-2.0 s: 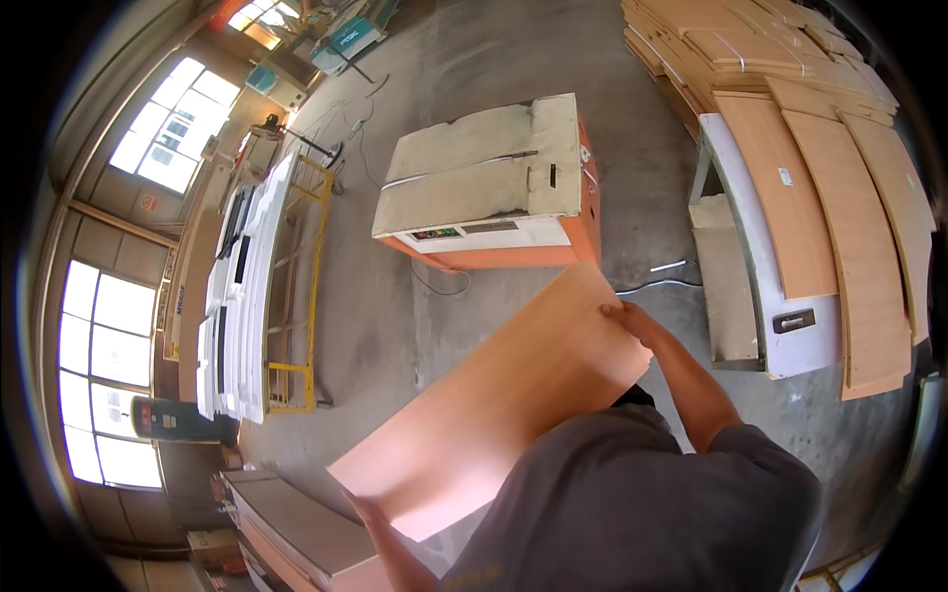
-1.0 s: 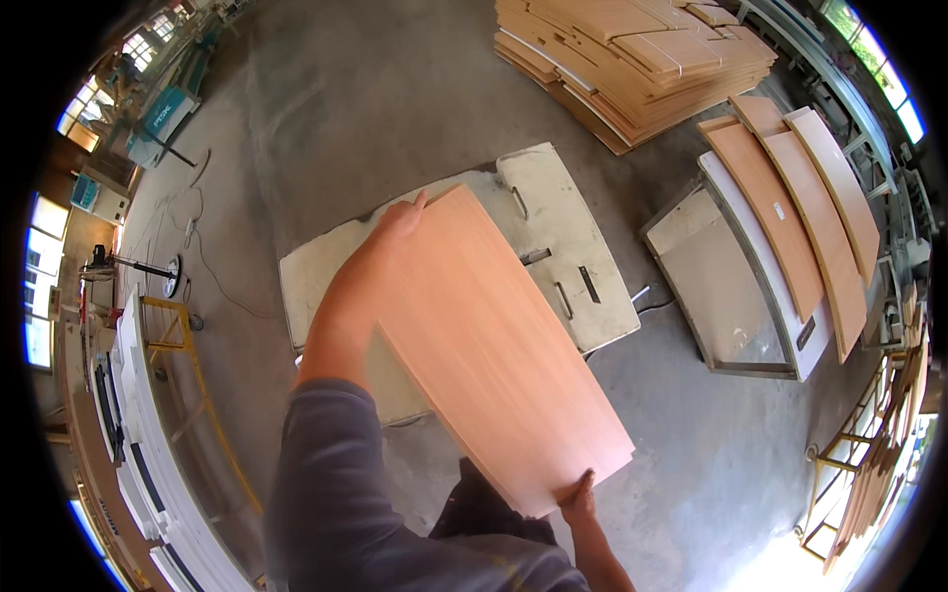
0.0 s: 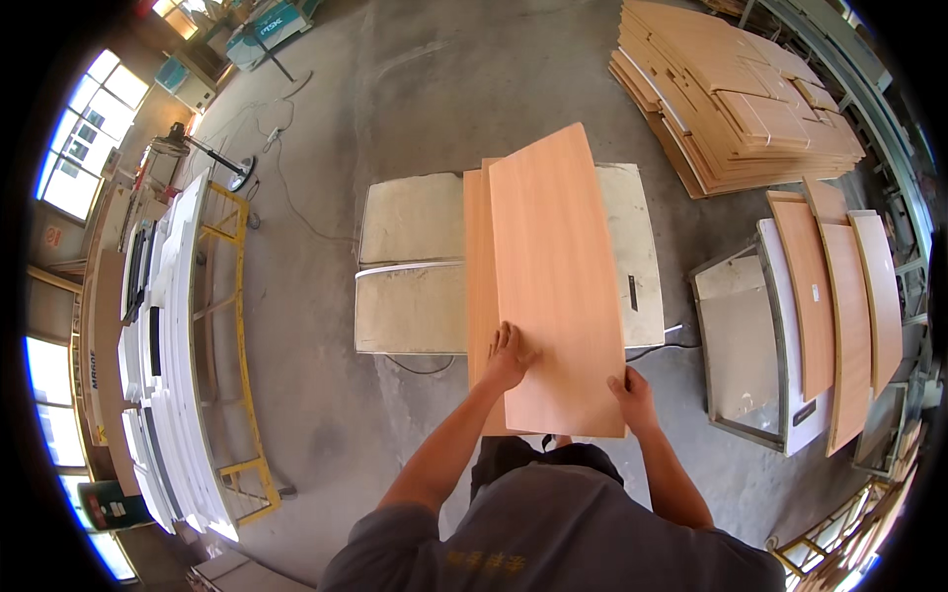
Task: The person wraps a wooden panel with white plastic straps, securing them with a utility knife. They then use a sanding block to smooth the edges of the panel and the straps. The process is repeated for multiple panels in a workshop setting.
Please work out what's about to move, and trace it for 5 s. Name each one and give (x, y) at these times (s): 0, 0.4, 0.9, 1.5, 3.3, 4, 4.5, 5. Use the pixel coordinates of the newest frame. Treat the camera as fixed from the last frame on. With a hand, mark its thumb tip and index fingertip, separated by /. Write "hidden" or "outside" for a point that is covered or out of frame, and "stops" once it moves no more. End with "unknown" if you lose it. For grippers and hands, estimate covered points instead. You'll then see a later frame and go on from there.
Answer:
stack of wooden panels: (554, 281) (512, 299) (531, 293) (541, 295) (548, 337) stops
left hand: (536, 356)/(512, 330) (463, 360)/(436, 314) (471, 355)/(451, 325) (502, 361)/(484, 344) (502, 425)/(500, 425) (498, 429)/(496, 427) (501, 296)/(491, 286) (502, 289)/(496, 278)
right hand: (610, 381)/(609, 373) (507, 415)/(495, 382) (562, 363)/(595, 341) (583, 361)/(598, 341) (609, 423)/(602, 430) (604, 429)/(602, 436) stops

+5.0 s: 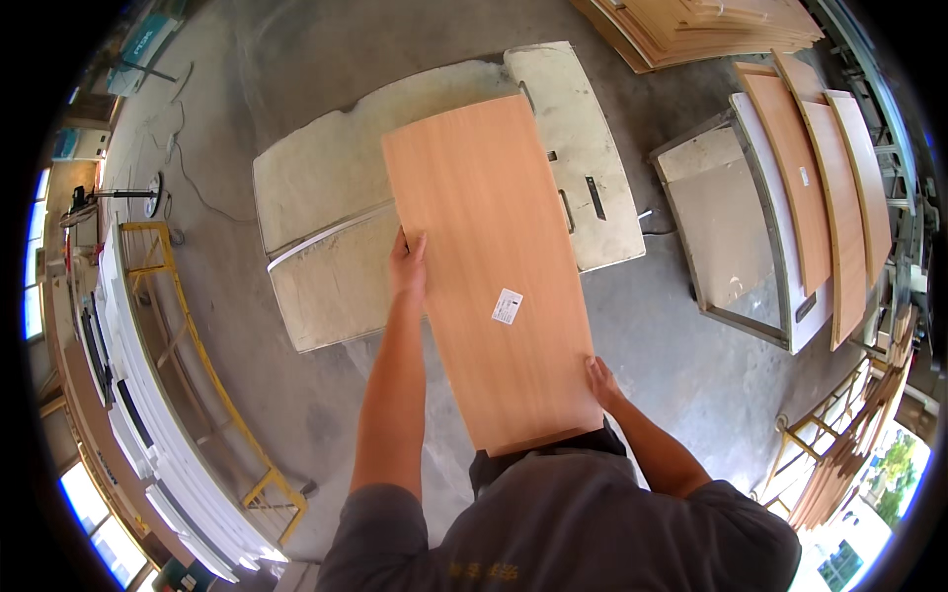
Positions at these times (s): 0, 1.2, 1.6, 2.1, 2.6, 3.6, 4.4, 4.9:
stack of wooden panels: (495, 274) (492, 266) (498, 263) (489, 265) (492, 258) (498, 275) (501, 293) (510, 301)
black utility knife: (595, 197) (595, 197) (658, 194) (560, 308) (514, 117) (517, 159) (585, 347) (533, 380)
left hand: (420, 232)/(411, 219) (426, 236)/(400, 217) (426, 236)/(398, 215) (421, 236)/(393, 217) (421, 239)/(393, 218) (417, 232)/(390, 210) stops
right hand: (586, 359)/(584, 364) (557, 285)/(568, 250) (646, 194)/(646, 192) (571, 307)/(567, 305) (526, 117)/(522, 114) (530, 166)/(532, 164) (604, 358)/(597, 356) (550, 394)/(550, 393)

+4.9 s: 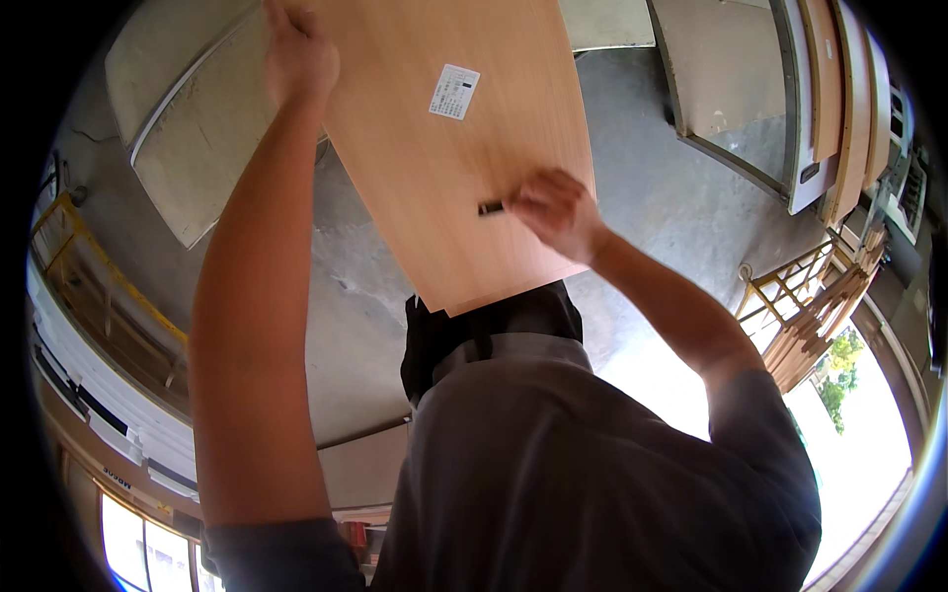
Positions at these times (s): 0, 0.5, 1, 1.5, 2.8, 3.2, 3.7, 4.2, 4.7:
stack of wooden panels: (456, 96) (457, 92) (437, 51) (430, 52) (423, 54) (419, 56) (419, 54) (428, 48) (427, 44)
black utility knife: (501, 206) (361, 82) outside outside stops
white plastic strap: (181, 83) (181, 83) (181, 83) (181, 83) outside outside outside outside (458, 42)
left hand: (312, 8)/(268, 4) (314, 11)/outside (334, 20)/(279, 5) (399, 30)/outside outside outside outside outside outside
right hand: (527, 224)/(526, 223) (399, 111)/(394, 108) outside (453, 5)/outside outside (778, 36)/(783, 26) outside (849, 155)/(849, 160) outside

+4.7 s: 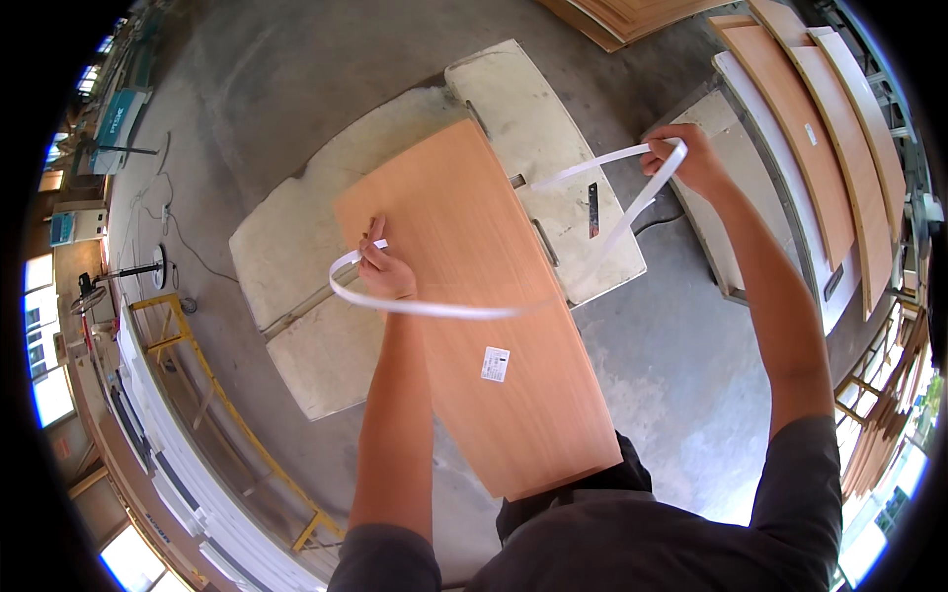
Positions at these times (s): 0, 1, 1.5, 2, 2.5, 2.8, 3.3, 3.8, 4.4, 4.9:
stack of wooden panels: (477, 311) (470, 309) (470, 310) (471, 309) (474, 307) (472, 311) (471, 309) (470, 307) (468, 293) (465, 293)
black utility knife: (592, 210) (592, 210) (592, 210) (592, 210) (592, 210) (592, 210) (611, 204) (500, 172) (458, 108) (464, 135)
white plastic strap: (496, 312) (511, 352) (520, 357) (521, 377) (492, 242) (467, 162) (436, 218) stops
left hand: (364, 240)/(382, 219) (381, 231)/(384, 213) (384, 230)/(383, 211) (387, 230)/(384, 211) (395, 227)/(386, 213) (397, 235)/(388, 211) (401, 234)/(389, 209) (403, 227)/(387, 208) stops
right hand: (652, 143)/(646, 148) (542, 161)/(541, 165) (559, 165)/(568, 164) (540, 170)/(546, 176) (575, 127)/(565, 131) (565, 146)/(557, 127) (603, 204)/(609, 195) (510, 174)/(509, 170) (479, 114)/(480, 113) (484, 131)/(483, 133)

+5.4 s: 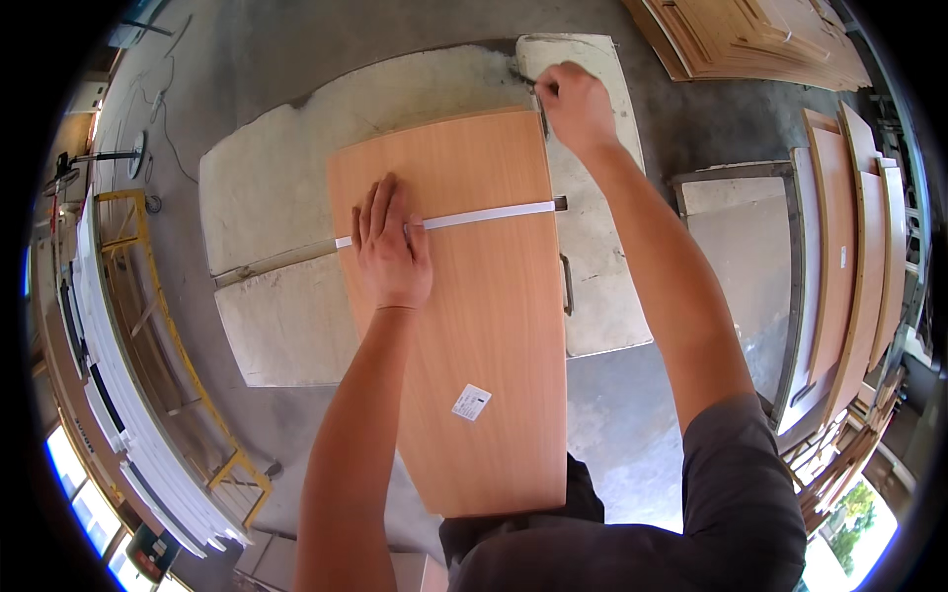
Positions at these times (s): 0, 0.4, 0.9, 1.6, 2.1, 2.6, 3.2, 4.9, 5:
stack of wooden panels: (462, 314) (461, 314) (460, 315) (459, 316) (461, 315) (458, 317) (463, 317) (440, 256) (440, 197)
black utility knife: (536, 83) (562, 181) (549, 125) (553, 140) (560, 140) (558, 184) (597, 147) (599, 163) (599, 163)
white plastic strap: (456, 219) (456, 219) (456, 219) (456, 219) (456, 219) (456, 219) (456, 219) (414, 66) (427, 25)
right hand: (543, 87)/(547, 90) (545, 184)/(548, 189) (535, 129)/(538, 143) (540, 143)/(546, 159) (547, 159)/(551, 172) (547, 183)/(550, 197) (602, 158)/(620, 142) (553, 361)/(540, 350) (538, 331)/(552, 311)

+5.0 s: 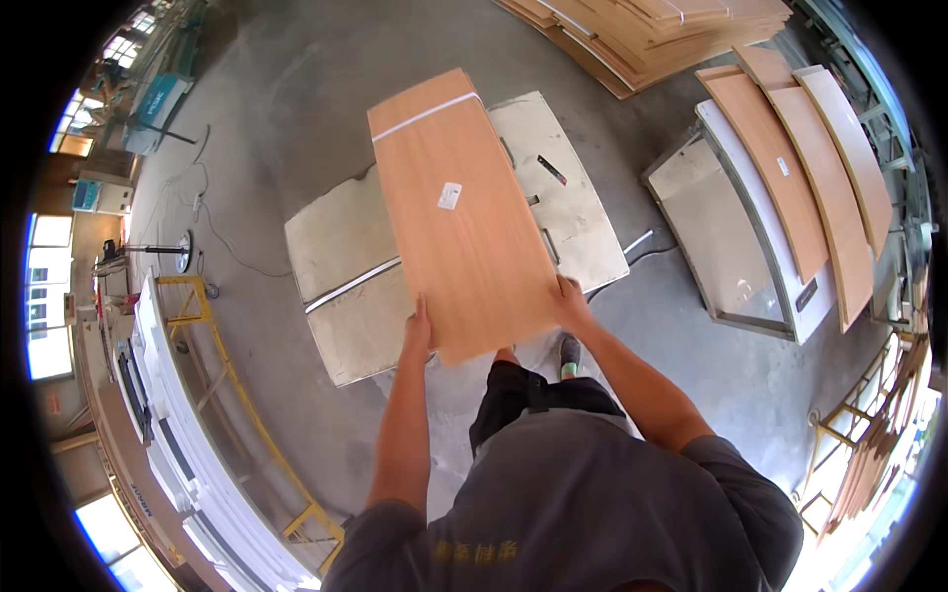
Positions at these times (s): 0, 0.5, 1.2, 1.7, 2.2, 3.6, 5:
stack of wooden panels: (461, 219) (456, 201) (449, 168) (454, 170) (446, 169) (447, 153) (441, 162)
white plastic strap: (425, 114) (410, 99) (404, 80) stops
white plastic strap: (353, 284) (353, 284) (353, 284) (370, 290) (347, 285) (419, 245) (488, 214)
left hand: (421, 294)/(436, 309) (440, 293)/(425, 279) (435, 266)/(425, 258) (311, 302)/(312, 313) (453, 257)/(432, 227) (472, 235)/(466, 218) (450, 214)/(443, 214)
right hand: (547, 292)/(557, 282) (541, 301)/(543, 305) (510, 268)/(522, 233) (532, 282)/(514, 247) (531, 277)/(509, 240) (492, 239)/(482, 227) (525, 240)/(527, 239)

